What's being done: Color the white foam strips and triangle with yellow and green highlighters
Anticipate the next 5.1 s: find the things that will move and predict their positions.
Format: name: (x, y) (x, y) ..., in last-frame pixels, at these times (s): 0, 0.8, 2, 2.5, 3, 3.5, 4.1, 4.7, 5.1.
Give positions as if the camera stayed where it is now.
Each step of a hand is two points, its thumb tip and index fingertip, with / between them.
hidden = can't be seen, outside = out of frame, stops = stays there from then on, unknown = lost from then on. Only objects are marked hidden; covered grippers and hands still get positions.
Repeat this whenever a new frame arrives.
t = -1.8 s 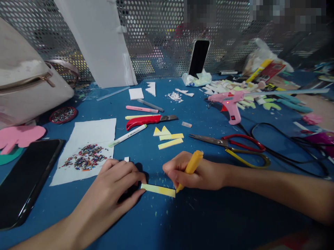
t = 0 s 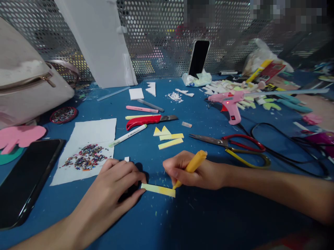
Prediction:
yellow highlighter: (192, 167) (192, 171) (195, 168) (194, 167) (194, 177) (192, 181) (190, 182) (190, 178) (191, 175)
right hand: (166, 180)/(185, 183) (167, 184)/(185, 186) (168, 178)/(173, 177) (170, 174)/(175, 175) (175, 191)/(173, 188) (171, 195)/(169, 191) (170, 198)/(169, 193) (170, 192)/(176, 190) (170, 189)/(180, 189)

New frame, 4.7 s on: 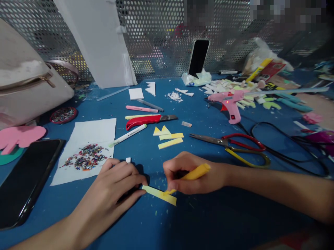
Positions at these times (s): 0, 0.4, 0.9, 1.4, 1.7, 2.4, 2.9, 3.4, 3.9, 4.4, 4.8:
yellow highlighter: (190, 177) (190, 175) (190, 176) (189, 177) (188, 176) (189, 174) (189, 173) (195, 177) (196, 182) (194, 185) (195, 187)
yellow and green foam strip: (159, 194) (159, 194) (159, 194) (159, 194) (159, 193) (159, 194) (159, 194) (159, 190) (155, 147) (151, 141) (149, 143)
left hand: (144, 186)/(147, 184) (144, 187)/(147, 184) (144, 187)/(147, 184) (145, 187)/(147, 184) (144, 187)/(147, 184) (144, 186)/(147, 184) (145, 186)/(147, 184) (142, 180)/(144, 179) (142, 145)/(140, 142) (140, 144)/(136, 136) (137, 146)/(132, 137)
right hand: (170, 192)/(176, 189) (170, 189)/(180, 188) (170, 193)/(178, 191) (171, 197)/(178, 192) (170, 193)/(180, 190) (169, 184)/(183, 189) (169, 183)/(183, 187) (175, 180)/(191, 192) (174, 188)/(190, 194) (171, 192)/(188, 196) (172, 197)/(188, 198)

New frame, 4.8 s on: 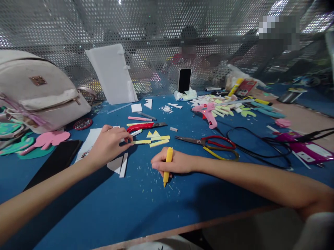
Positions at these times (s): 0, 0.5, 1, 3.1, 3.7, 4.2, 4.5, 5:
yellow highlighter: (168, 165) (168, 162) (167, 161) (167, 160) (170, 176) (169, 166) (169, 160) (169, 162)
white foam strip: (124, 165) (124, 165) (124, 165) (147, 172) (148, 175) (150, 173) (152, 172) (152, 179)
left hand: (133, 144)/(130, 138) (139, 144)/(137, 138) (133, 161)/(134, 142) unknown
right hand: (150, 168)/(165, 176) (151, 162)/(164, 173) (152, 160)/(162, 172) (156, 163)/(151, 159) (158, 180)/(152, 178) unknown

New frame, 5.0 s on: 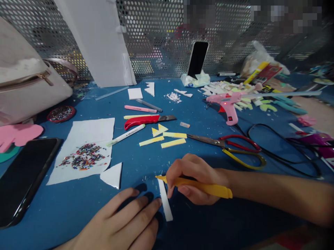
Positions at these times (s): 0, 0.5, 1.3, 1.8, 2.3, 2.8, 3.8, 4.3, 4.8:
yellow highlighter: (196, 186) (195, 181) (190, 177) (189, 190) (192, 186) (189, 185) (193, 201) (195, 198) (187, 178)
white foam strip: (165, 199) (165, 195) (159, 198) stops
left hand: (153, 233)/(158, 224) (156, 234)/(160, 219) (153, 237)/(167, 226) (153, 238)/(167, 227) unknown
right hand: (176, 193)/(167, 187) (181, 189)/(170, 186) (170, 179)/(163, 178) (170, 190)/(163, 191) (175, 194)/(170, 204) (172, 194)/(161, 199) (178, 214)/(169, 218) (179, 208)/(170, 213) (167, 176)/(160, 179)

